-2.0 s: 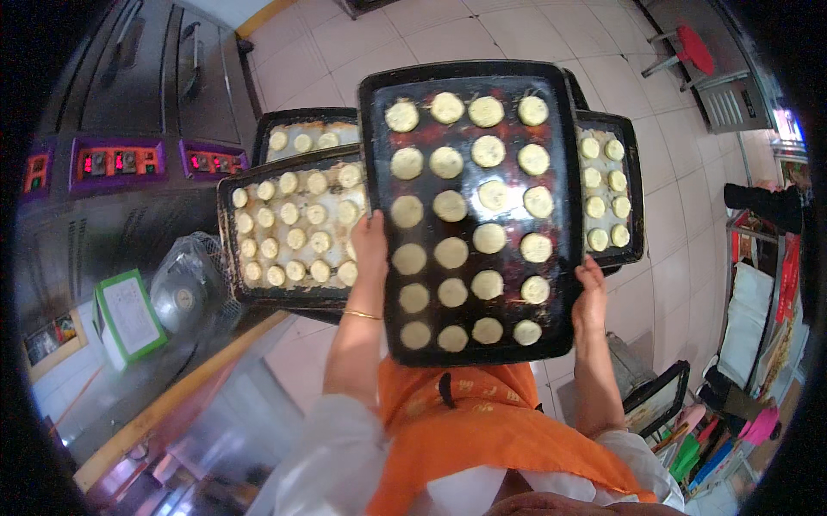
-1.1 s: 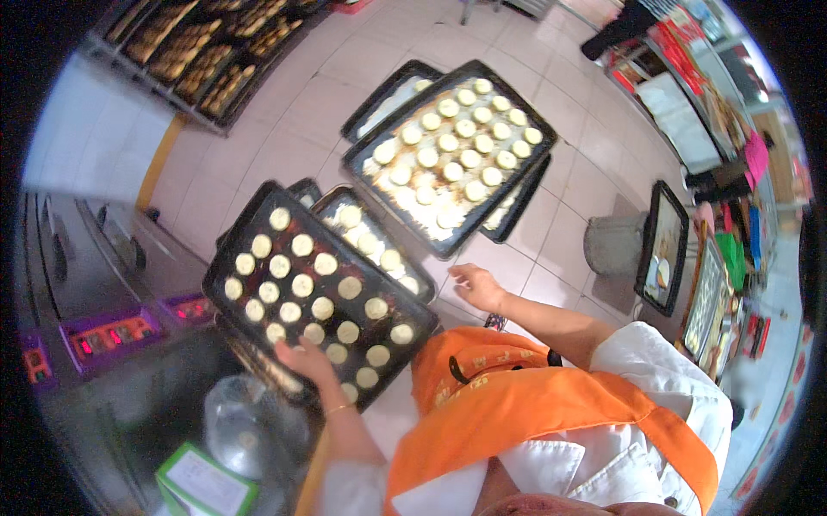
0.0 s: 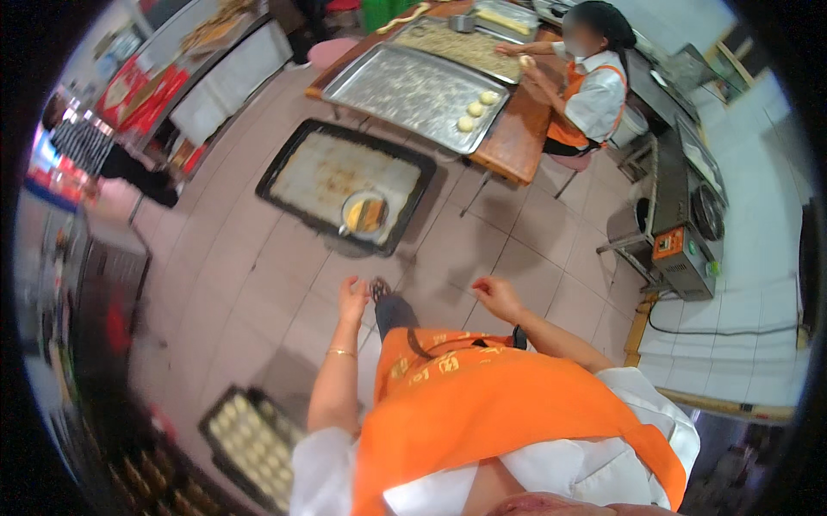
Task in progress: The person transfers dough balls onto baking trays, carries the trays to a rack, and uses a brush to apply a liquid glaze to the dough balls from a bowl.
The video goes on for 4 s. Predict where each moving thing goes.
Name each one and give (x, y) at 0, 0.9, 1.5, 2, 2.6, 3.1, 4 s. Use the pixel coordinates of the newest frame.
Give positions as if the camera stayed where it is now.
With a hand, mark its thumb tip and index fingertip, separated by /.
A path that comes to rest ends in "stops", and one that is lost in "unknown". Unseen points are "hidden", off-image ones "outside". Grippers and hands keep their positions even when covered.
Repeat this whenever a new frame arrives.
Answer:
blue-rimmed enamel bowl of glaze: (364, 214) (376, 226) (387, 234) (375, 300) (361, 503) outside outside
wide wooden pastry brush: (371, 215) (379, 228) (393, 238) (371, 308) (360, 504) outside outside
left hand: (366, 281)/(360, 276) (371, 246)/(366, 257) (364, 259)/(363, 273) (362, 328)/(367, 343) (366, 501)/(379, 494) outside outside
right hand: (477, 293)/(477, 287) (398, 244)/(384, 240) (416, 253)/(397, 256) (388, 300)/(372, 301) (359, 487)/(351, 486) outside outside

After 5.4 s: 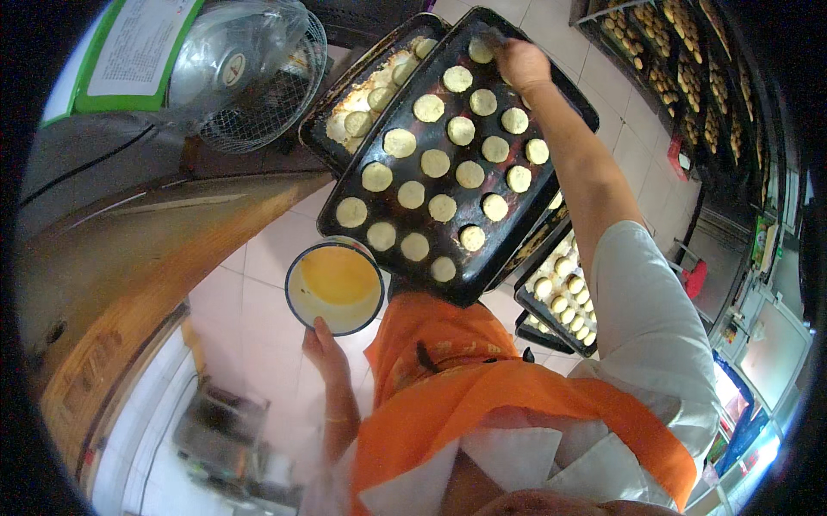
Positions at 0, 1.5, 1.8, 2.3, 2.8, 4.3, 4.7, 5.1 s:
blue-rimmed enamel bowl of glaze: (335, 286) (335, 262) (342, 256) (355, 256) (323, 270) (583, 276) (580, 287) (567, 281)
wide wooden pastry brush: (492, 44) (490, 190) (501, 192) (446, 286) (454, 189) (600, 284) (617, 320) (627, 308)
left hand: (316, 319)/(325, 314) (313, 297)/(323, 303) (324, 294)/(331, 300) (334, 292)/(338, 298) (303, 305)/(311, 309) (569, 277)/(546, 281) (569, 289)/(553, 294) (556, 287)/(541, 302)
right hand: (499, 54)/(505, 50) (497, 208)/(497, 203) (509, 210)/(508, 206) (462, 286)/(459, 282) (460, 203)/(459, 200) (593, 295)/(597, 297) (619, 329)/(614, 326) (627, 310)/(623, 316)

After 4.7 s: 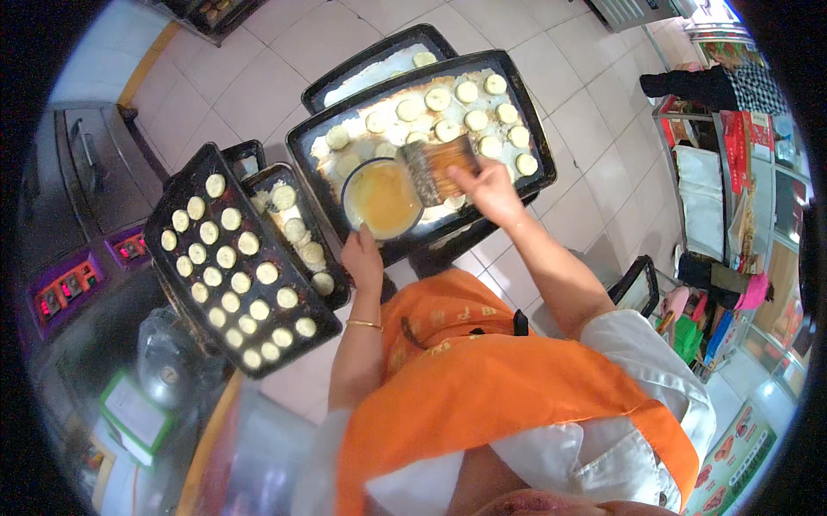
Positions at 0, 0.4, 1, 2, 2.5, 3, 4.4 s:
blue-rimmed enamel bowl of glaze: (382, 199) (353, 226) (300, 276) (311, 270) (301, 289) (309, 292) (435, 188)
wide wooden pastry brush: (439, 168) (502, 98) (431, 97) (478, 156) (528, 167) (403, 211) (447, 168)
left hand: (363, 226)/(368, 243) (338, 256)/(349, 277) (295, 307)/(312, 307) (302, 304)/(318, 311) (292, 324)/(303, 323) (299, 326)/(314, 331) (426, 218)/(428, 235)
right hand: (453, 172)/(455, 170) (502, 100)/(515, 107) (431, 98)/(447, 107) (473, 166)/(481, 167) (524, 166)/(531, 173) (417, 215)/(424, 212) (461, 175)/(467, 164)

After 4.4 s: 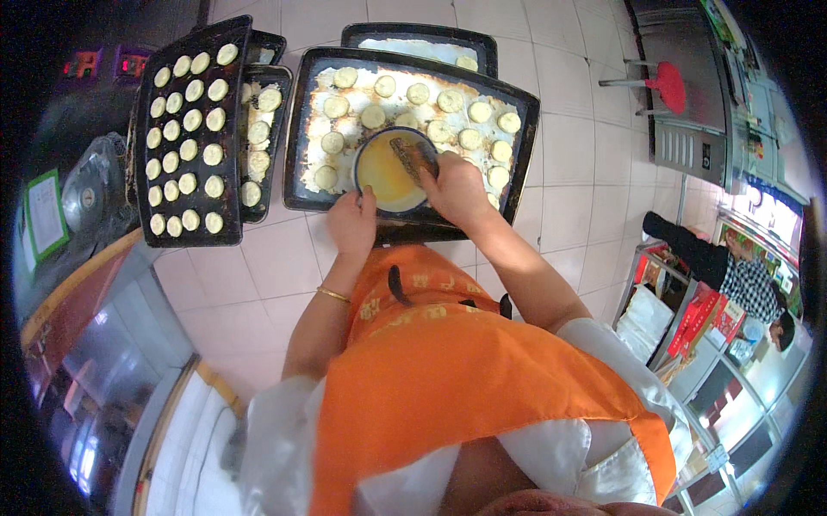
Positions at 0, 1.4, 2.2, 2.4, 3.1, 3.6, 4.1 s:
blue-rimmed enamel bowl of glaze: (395, 170) (246, 223) (338, 249) (347, 249) (409, 204) (505, 327) (485, 413)
wide wooden pastry brush: (415, 157) (388, 72) (499, 117) (486, 195) (520, 224) (513, 345) (479, 419)
left hand: (369, 189)/(363, 206) (232, 254)/(248, 260) (334, 287)/(347, 289) (342, 284)/(355, 286) (377, 225)/(374, 241) (483, 311)/(462, 309) (489, 421)/(500, 413)
right hand: (422, 171)/(435, 166) (393, 98)/(397, 95) (502, 138)/(504, 138) (497, 195)/(497, 191) (525, 237)/(524, 233) (491, 360)/(512, 354) (469, 415)/(474, 408)

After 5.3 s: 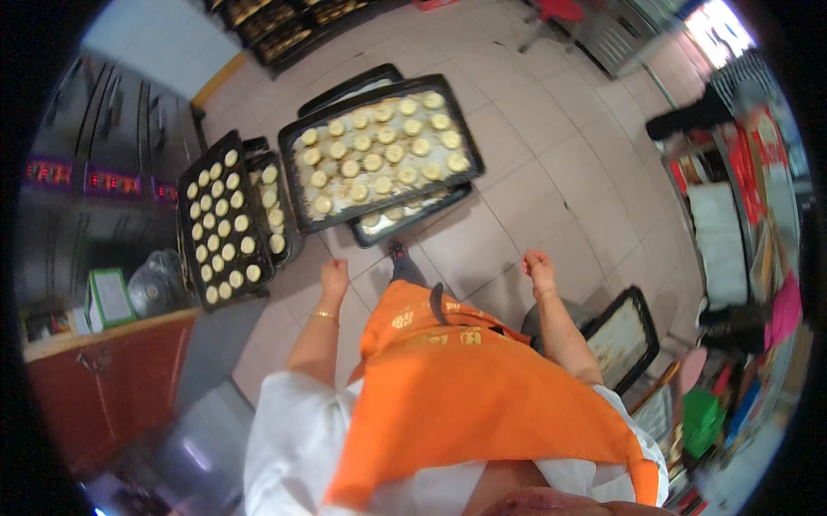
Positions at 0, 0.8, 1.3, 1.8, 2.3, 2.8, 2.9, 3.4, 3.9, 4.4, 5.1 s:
baking tray with stained paper and dough rounds: (379, 148) (381, 161) (346, 150) (322, 143) (368, 110) (349, 116) stops
left hand: (343, 260)/(338, 264) (293, 189)/(294, 194) (242, 209)/(248, 212) (198, 215)/(208, 221) (253, 145)/(228, 149) (569, 138)/(565, 128) (613, 154)/(610, 147) (684, 194)/(681, 192) (606, 189)/(597, 181) (417, 220)/(377, 207) (412, 234)/(377, 202)
right hand: (526, 252)/(525, 253) (492, 147)/(492, 150) (485, 122)/(476, 127) (450, 95)/(442, 99) (491, 109)/(496, 104) (648, 253)/(644, 251) (666, 284)/(661, 282) (667, 339)/(663, 338) (679, 295)/(675, 297) (653, 280)/(651, 280) (653, 236)/(651, 236)

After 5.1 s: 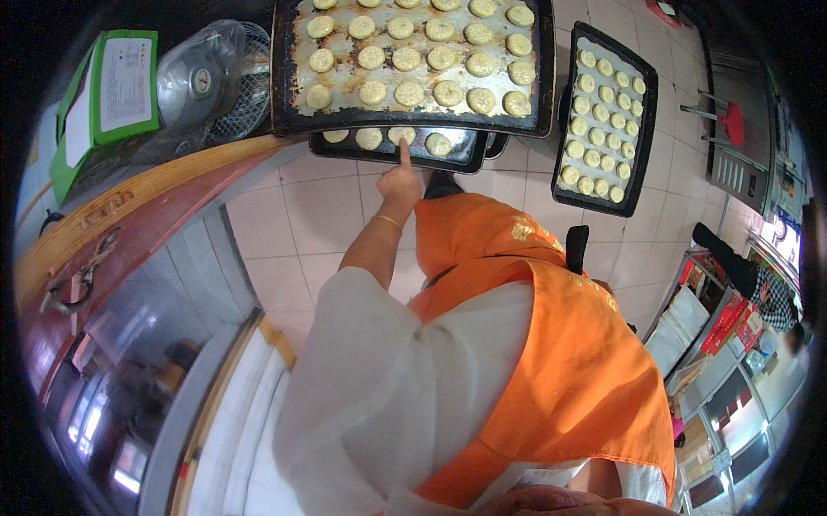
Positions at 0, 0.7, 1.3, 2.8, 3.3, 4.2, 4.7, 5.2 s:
baking tray with stained paper and dough rounds: (411, 54) (411, 54) (416, 49) (550, 159) (538, 159) (537, 155) (551, 150) (609, 221)
left hand: (409, 178)/(397, 139) (419, 172)/(429, 148) (276, 72)/(265, 76) (460, 101)/(446, 94) (421, 133)/(405, 129) (382, 147)/(384, 145) (356, 120)/(341, 118) (602, 241)/(605, 218)
right hand: (579, 299)/(580, 296) (580, 289)/(581, 284) (540, 79)/(540, 76) (642, 276)/(634, 271) (667, 239)/(662, 241) (660, 225)/(655, 224) (633, 194)/(624, 187) (624, 310)/(624, 302)

